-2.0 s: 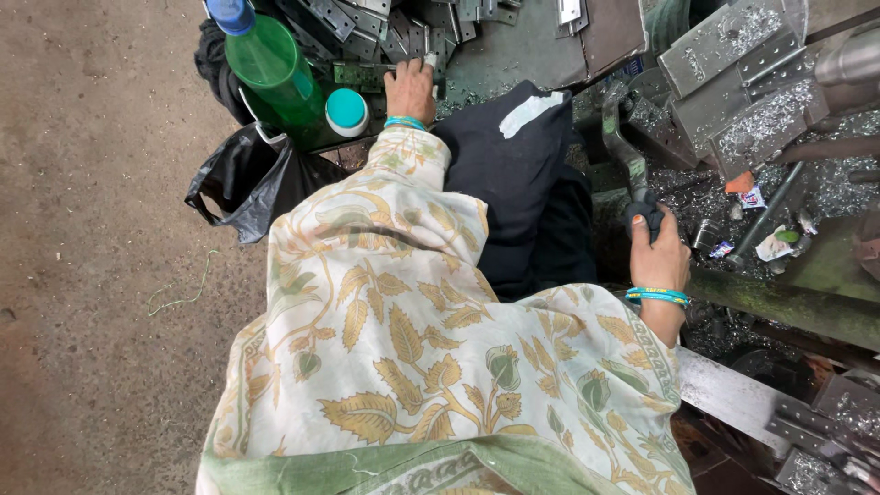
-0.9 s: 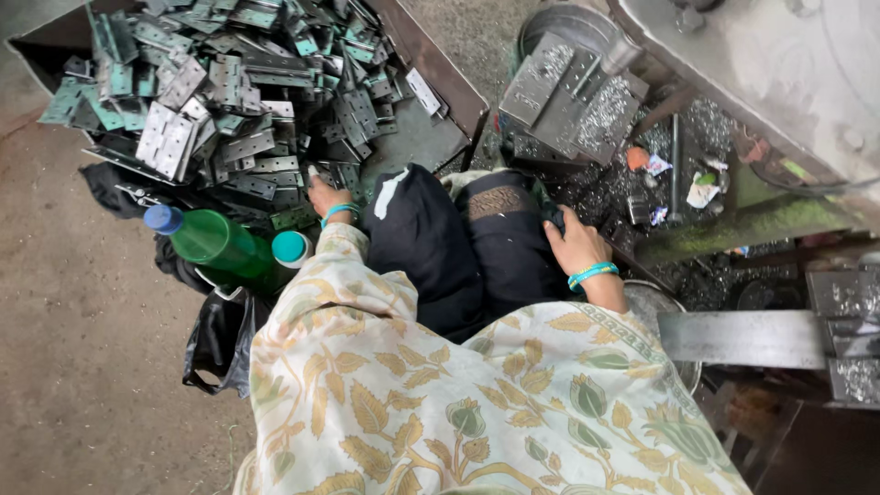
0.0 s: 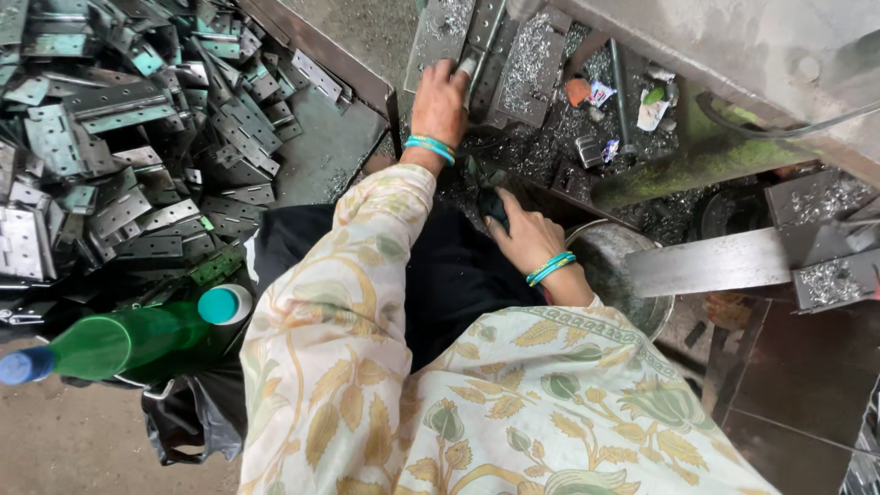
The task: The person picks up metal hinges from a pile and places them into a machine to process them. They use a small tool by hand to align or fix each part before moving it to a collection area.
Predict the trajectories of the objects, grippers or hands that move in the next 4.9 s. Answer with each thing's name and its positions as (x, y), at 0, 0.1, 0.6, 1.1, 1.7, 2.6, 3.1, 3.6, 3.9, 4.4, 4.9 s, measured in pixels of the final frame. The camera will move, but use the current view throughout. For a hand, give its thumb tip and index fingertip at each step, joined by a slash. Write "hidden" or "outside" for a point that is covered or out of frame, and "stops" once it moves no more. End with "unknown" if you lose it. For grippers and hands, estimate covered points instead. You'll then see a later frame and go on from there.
machine lever with black grip: (488, 199) (485, 193) (473, 190) (469, 194) (470, 204) (469, 216) (470, 196) (479, 215) (479, 215) (479, 215) (468, 200)
steel hinge: (481, 52) (475, 54) (474, 49) (476, 29) (480, 31) (485, 19) (463, 87) (476, 98) (494, 87) (462, 73) (462, 63)
left hand: (452, 101)/(461, 67) (459, 112)/(456, 88) (463, 100)/(457, 86) (463, 91)/(461, 76) (465, 73)/(464, 60) (467, 65)/(465, 46) (454, 131)/(450, 115) (455, 116)/(454, 94) (457, 89)/(447, 63) (450, 107)/(450, 85) (456, 102)/(452, 90)
right hand: (488, 221)/(502, 185) (487, 219)/(501, 182) (473, 221)/(491, 191) (473, 225)/(486, 190) (475, 230)/(485, 193) (471, 236)/(480, 198) (470, 211)/(479, 185) (508, 155)/(528, 113) (522, 102)/(531, 88) (472, 133)/(472, 107) (466, 222)/(490, 197)

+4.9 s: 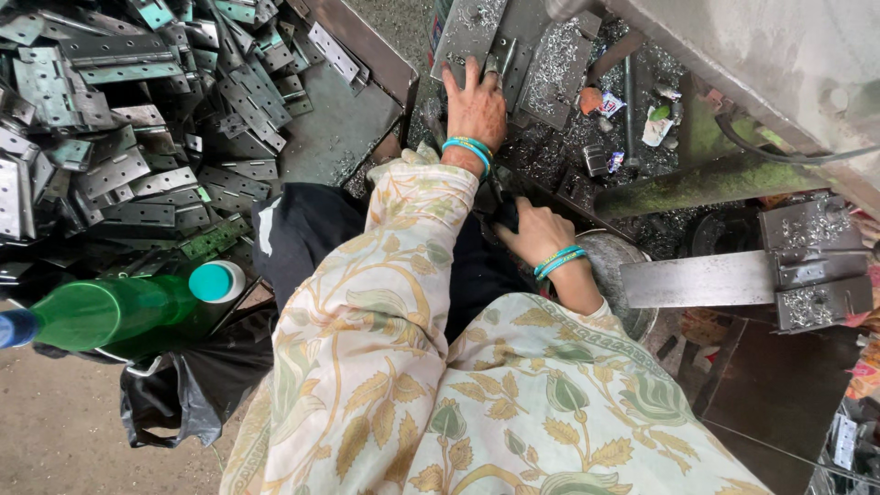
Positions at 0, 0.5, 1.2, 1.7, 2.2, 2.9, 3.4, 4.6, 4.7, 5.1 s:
machine lever with black grip: (503, 206) (491, 223) (501, 214) (504, 209) (503, 214) (499, 217) (491, 217) (494, 221) (498, 222) (511, 220)
steel hinge: (507, 66) (516, 55) (509, 32) (514, 28) (520, 24) (526, 6) (500, 31) (500, 31) (500, 31) hidden
steel hinge: hidden hidden hidden hidden hidden hidden hidden (242, 133) (243, 121) (529, 46)
left hand: (496, 104)/(491, 92) (495, 96)/(493, 81) (496, 75)/(494, 66) (502, 68)/(499, 56) (502, 65)/(500, 48) (507, 66)/(504, 46) (451, 74)/(444, 42) (256, 189)/(277, 167) (286, 164)/(308, 138) (503, 101)/(525, 91)
right hand: (495, 227)/(521, 204) (496, 247)/(501, 222) (499, 240)/(517, 211) (500, 229)/(520, 197) (498, 239)/(513, 206) (499, 241)/(513, 207) (511, 239)/(506, 207) (500, 233)/(505, 202) (501, 233)/(509, 202) (504, 238)/(520, 204)

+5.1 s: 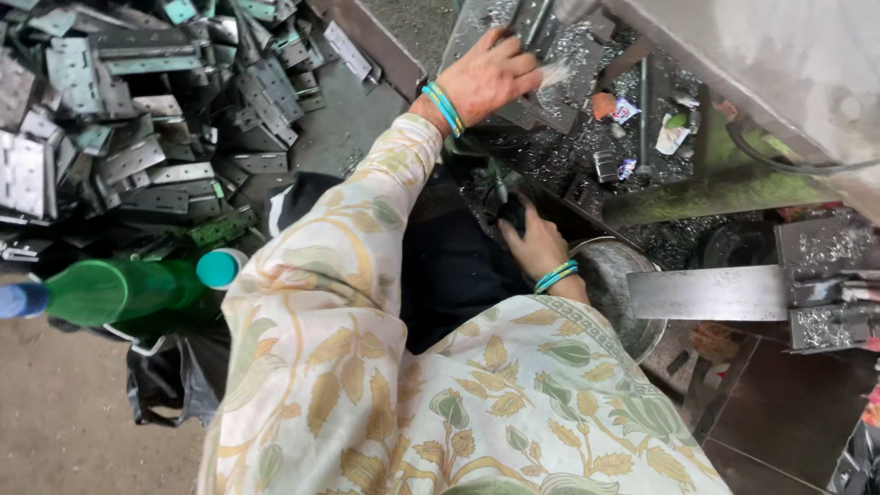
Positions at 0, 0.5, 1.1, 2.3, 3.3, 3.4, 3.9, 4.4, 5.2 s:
machine lever with black grip: (509, 203) (502, 199) (494, 217) (486, 216) (503, 204) (505, 202) (507, 195) (506, 212) (498, 197)
steel hinge: (533, 30) (519, 57) (526, 33) (526, 12) (520, 46) (513, 62) (511, 74) (543, 94) (511, 50)
left hand: (506, 84)/(528, 75) (494, 109)/(492, 96) (502, 88)/(498, 72) (508, 61)/(506, 47) (501, 93)/(497, 83) (494, 109)/(490, 100) (495, 104)/(495, 90) (506, 81)/(504, 67) (497, 85)/(495, 72)
right hand: (502, 223)/(519, 191) (494, 223)/(517, 187) (489, 241)/(504, 212) (492, 243)/(497, 217) (497, 221)/(506, 206) (497, 217)/(507, 201) (512, 198)/(525, 179) (555, 113)/(568, 94) (494, 226)/(515, 196)

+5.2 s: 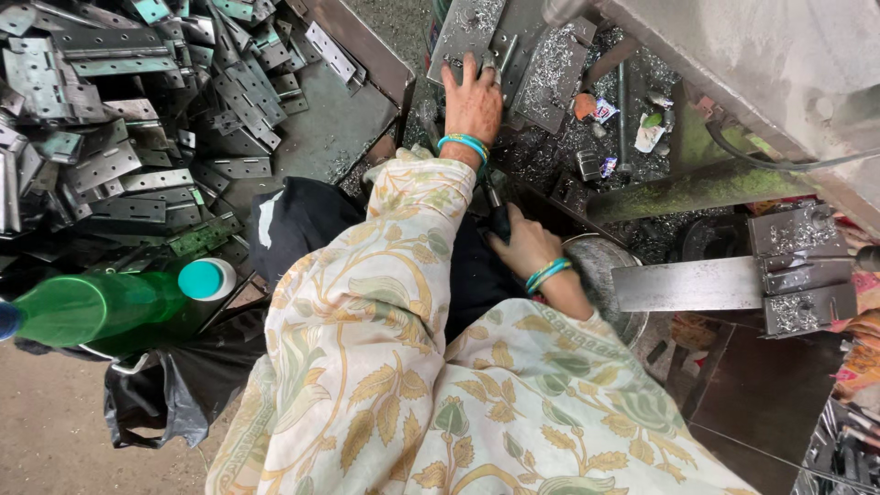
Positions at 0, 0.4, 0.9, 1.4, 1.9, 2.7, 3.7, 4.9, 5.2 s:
machine lever with black grip: (496, 210) (486, 219) (481, 231) (478, 232) (483, 237) (490, 213) (499, 200) (484, 236) (500, 204)
steel hinge: (506, 60) (507, 44) (514, 43) (516, 29) (533, 24) (517, 24) (517, 24) hidden hidden
steel hinge: hidden hidden hidden hidden hidden (232, 92) (360, 17) (514, 56) (514, 42)
left hand: (493, 97)/(490, 83) (493, 90)/(491, 79) (493, 81)/(492, 68) (497, 74)/(496, 60) (508, 77)/(506, 63) (282, 121)/(269, 106) (383, 25)/(377, 9) (491, 98)/(488, 86) (494, 89)/(492, 77)
right hand: (493, 239)/(512, 208) (488, 248)/(501, 222) (485, 255)/(491, 228) (479, 259)/(487, 232) (485, 262)/(496, 240) (507, 224)/(510, 198) (506, 215)/(511, 190) (481, 260)/(492, 230) (500, 236)/(517, 209)

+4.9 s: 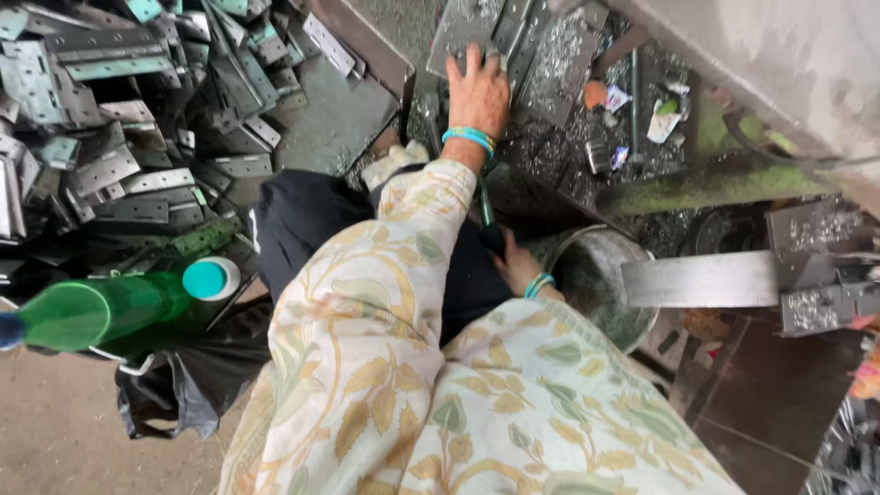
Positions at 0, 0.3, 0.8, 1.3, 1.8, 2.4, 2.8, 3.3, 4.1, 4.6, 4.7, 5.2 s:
machine lever with black grip: (490, 226) (504, 192) (502, 201) (495, 215) (481, 220) (500, 196) (503, 194) (507, 206) (507, 206) (489, 219) (487, 216) (475, 213)
steel hinge: (516, 39) (515, 24) (520, 22) (526, 6) (520, 11) (497, 67) (498, 65) (528, 113) (498, 54) (510, 48) (505, 40) (503, 15)
left hand: (492, 84)/(489, 71) (495, 74)/(493, 62) (501, 67)/(497, 62) (501, 61)/(498, 44) (498, 50)/(498, 26) (486, 112)/(479, 103) (488, 110)/(482, 100) (509, 132)/(516, 108) (492, 96)/(487, 81) (491, 90)/(489, 74) (495, 89)/(492, 78) (491, 68)/(490, 51)
right hand: (487, 250)/(497, 219) (505, 225)/(522, 196) (505, 230)/(518, 206) (494, 237)/(508, 210) (487, 249)/(495, 224) (499, 213)/(510, 193) (504, 209)/(514, 189) (547, 152)/(565, 121) (505, 175)/(513, 139) (487, 247)/(496, 205) (490, 238)/(502, 193) (474, 235)/(485, 196)

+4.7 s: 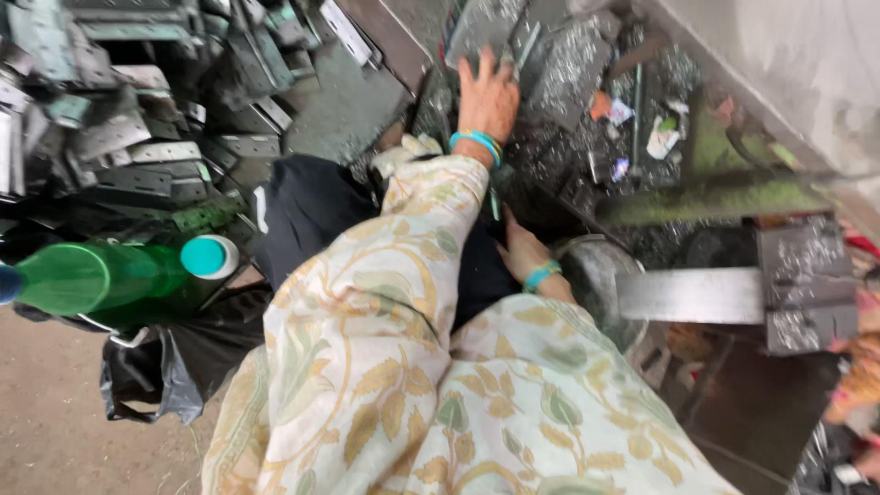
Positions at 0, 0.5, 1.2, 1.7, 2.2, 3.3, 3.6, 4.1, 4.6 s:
machine lever with black grip: (496, 217) (485, 213) (500, 200) (494, 211) (491, 189) (488, 183) (499, 186) (510, 194) (498, 202)
steel hinge: (528, 47) (528, 22) (542, 13) (542, 6) outside outside outside hidden hidden
shiny steel hinge: (346, 33) (346, 33) (346, 33) (346, 33) (346, 33) (307, 29) (357, 8) (525, 44) (517, 52)
left hand: (515, 94)/(512, 83) (512, 73)/(513, 56) (519, 66)/(517, 48) (509, 49)/(512, 24) (341, 66)/(313, 51) (316, 54)/(285, 55) (362, 43)/(318, 18) (500, 100)/(503, 78) (497, 92)/(495, 83)
right hand: (497, 240)/(511, 197) (481, 236)/(495, 198) (496, 220)/(507, 184) (484, 225)/(497, 190) (491, 200)/(499, 170) (489, 199)/(493, 170) (494, 197)/(499, 170) (500, 201)/(507, 176) (490, 222)/(506, 183)

